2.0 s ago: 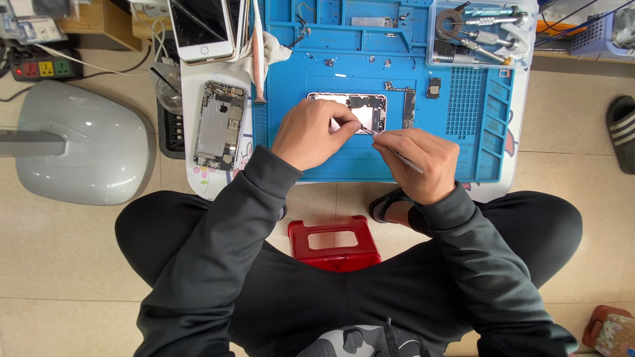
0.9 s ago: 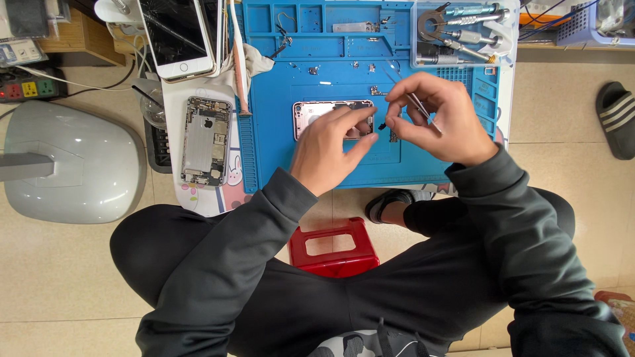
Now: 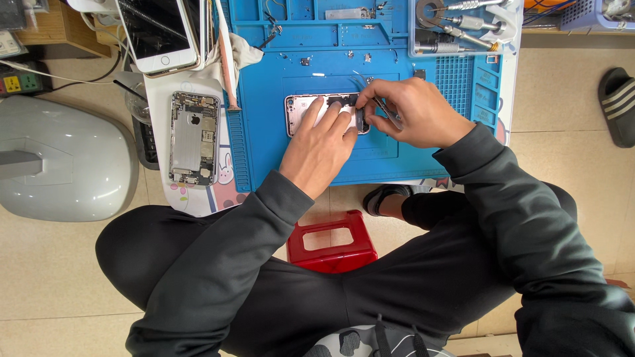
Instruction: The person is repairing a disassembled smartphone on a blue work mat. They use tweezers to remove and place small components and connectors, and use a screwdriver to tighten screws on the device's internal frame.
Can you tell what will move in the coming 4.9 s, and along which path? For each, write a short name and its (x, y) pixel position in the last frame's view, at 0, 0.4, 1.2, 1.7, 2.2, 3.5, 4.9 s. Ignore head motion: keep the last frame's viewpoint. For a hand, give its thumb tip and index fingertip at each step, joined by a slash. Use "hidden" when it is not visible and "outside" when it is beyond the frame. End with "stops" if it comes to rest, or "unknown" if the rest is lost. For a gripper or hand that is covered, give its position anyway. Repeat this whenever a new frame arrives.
metal tweezers: (384, 107) (381, 110) (392, 106) (387, 108) (390, 108) (388, 108) (347, 169)
left hand: (342, 140)/(350, 131) (353, 150)/(361, 131) (351, 145)/(359, 133) (351, 146)/(359, 131) (350, 147)/(361, 130) (351, 149)/(360, 130) (320, 115)/(313, 125)
right hand: (371, 115)/(362, 109) (370, 116)/(363, 109) (378, 111)/(380, 104) (372, 117)/(375, 106) (378, 113)/(378, 107) (371, 117)/(373, 106) (328, 167)/(324, 163)

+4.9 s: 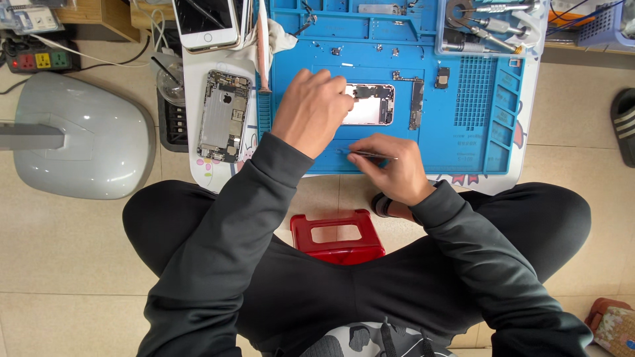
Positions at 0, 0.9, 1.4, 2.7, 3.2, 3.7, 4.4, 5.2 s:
metal tweezers: (371, 155) (430, 126) (435, 126) (459, 145) (456, 146) (455, 144) (454, 113) (431, 113)
small black phone component: hidden hidden (391, 113) (416, 109) (414, 110) (413, 110) hidden hidden
left hand: (347, 103)/(339, 112) (373, 109)/(374, 110) (387, 108)/(388, 108) (408, 113)/(412, 111) (408, 110)/(413, 110) (409, 112)/(411, 111) (380, 127)/(380, 117) (377, 135)/(390, 124)
right hand: (352, 151)/(349, 147) (402, 117)/(404, 114) (408, 115)/(411, 111) (437, 126)/(433, 130) (436, 128)/(431, 134) (431, 126)/(428, 130) (429, 108)/(432, 107) (416, 114)/(416, 111)

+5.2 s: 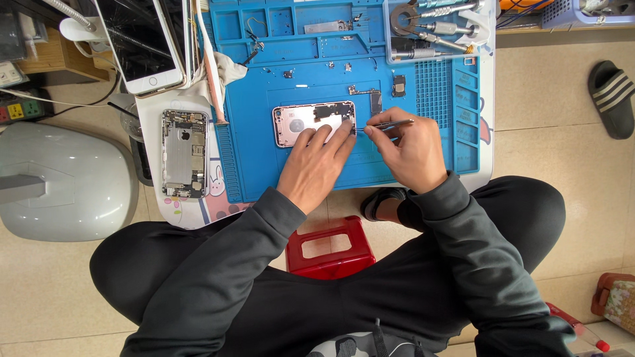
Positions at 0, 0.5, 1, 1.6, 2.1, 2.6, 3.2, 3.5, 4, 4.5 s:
metal tweezers: (387, 125) (384, 127) (382, 128) (381, 128) (377, 131) (374, 134) (372, 134) stops
left hand: (340, 152)/(351, 139) (346, 154)/(354, 138) (351, 156)/(353, 137) (350, 161)/(353, 139) (344, 161)/(354, 140) (340, 161)/(352, 139) stops
right hand: (372, 128)/(372, 124) (370, 129)/(369, 125) (370, 131)/(368, 128) (367, 130)/(368, 129) (364, 132)/(364, 128) (361, 132)/(359, 130) stops

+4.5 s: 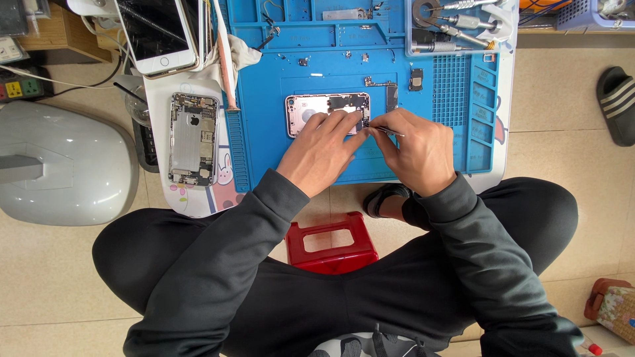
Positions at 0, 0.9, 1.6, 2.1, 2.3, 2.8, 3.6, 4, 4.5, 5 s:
metal tweezers: (386, 130) (389, 127) (388, 127) (388, 128) (388, 128) (389, 127) (391, 126) (393, 126) (392, 126) (401, 119)
right hand: (375, 126)/(373, 125) (377, 124)/(375, 124) (378, 126)/(375, 123) (377, 126)/(374, 125) (377, 126)/(374, 125) (379, 126)/(376, 125) (377, 126)/(375, 125) (378, 125)/(377, 122) (377, 126)/(375, 123) (389, 119)/(385, 116)

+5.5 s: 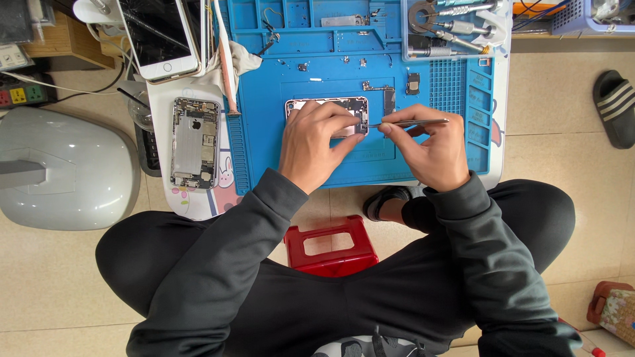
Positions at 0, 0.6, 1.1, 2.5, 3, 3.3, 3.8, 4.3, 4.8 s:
metal tweezers: (409, 123) (413, 123) (420, 123) (424, 113) (426, 113) (420, 118) (395, 127) stops
left hand: (359, 134)/(357, 123) (362, 126)/(363, 126) (365, 124)/(368, 122) (354, 142)/(361, 135) (356, 148)/(363, 136) stops
right hand: (383, 122)/(382, 119) (384, 122)/(384, 120) (389, 122)/(391, 120) (400, 110)/(400, 109) (403, 112)/(403, 110) (396, 120)/(396, 119) (387, 126)/(383, 125) stops

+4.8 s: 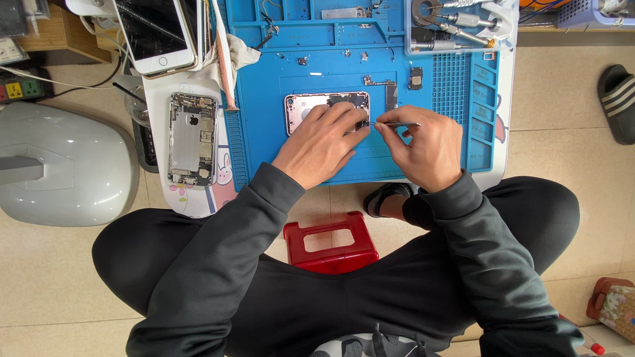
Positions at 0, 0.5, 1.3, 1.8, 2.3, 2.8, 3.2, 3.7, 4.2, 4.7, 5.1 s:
metal tweezers: (393, 124) (393, 124) (393, 125) (392, 123) (392, 124) (443, 105) (462, 95) (462, 113) stops
silver precision screwdriver: (465, 19) (465, 19) (465, 19) (465, 19) (465, 19) (465, 19) (465, 19) (465, 19) (465, 19) (468, 18) (499, 39)
right hand: (384, 122)/(382, 120) (383, 122)/(381, 121) (380, 123)/(381, 123) (382, 121)/(382, 121) (383, 121)/(381, 122) (419, 100)/(415, 94) (470, 84)/(455, 69) (459, 113)/(468, 97) (496, 23)/(489, 11) (471, 23)/(477, 12) (487, 39)/(493, 25)

